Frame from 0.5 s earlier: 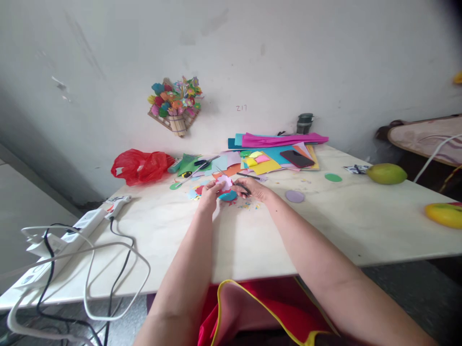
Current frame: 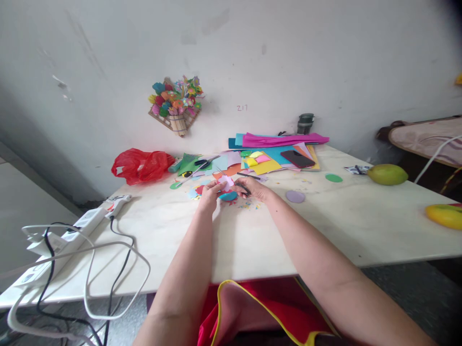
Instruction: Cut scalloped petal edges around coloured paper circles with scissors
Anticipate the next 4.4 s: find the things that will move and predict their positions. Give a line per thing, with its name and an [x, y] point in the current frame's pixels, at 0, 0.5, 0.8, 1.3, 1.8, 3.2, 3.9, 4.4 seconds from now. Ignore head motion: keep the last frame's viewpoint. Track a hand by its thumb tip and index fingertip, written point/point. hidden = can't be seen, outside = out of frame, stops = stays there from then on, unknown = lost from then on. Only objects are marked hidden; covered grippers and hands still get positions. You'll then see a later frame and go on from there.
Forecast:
black-handled scissors: [238, 186] [238, 186] [238, 186] [237, 185] [241, 179] [239, 177] [236, 183] [237, 184]
pale pink scalloped paper circle: [226, 183] [225, 183] [225, 183] [223, 183] [231, 191] [228, 184] [220, 179] [220, 180]
right hand: [231, 190]/[235, 191] [230, 191]/[234, 191] [230, 191]/[234, 191] [230, 189]/[234, 190] [233, 186]/[234, 181] [233, 185]/[234, 179] [230, 186]/[233, 191] [230, 186]/[235, 193]

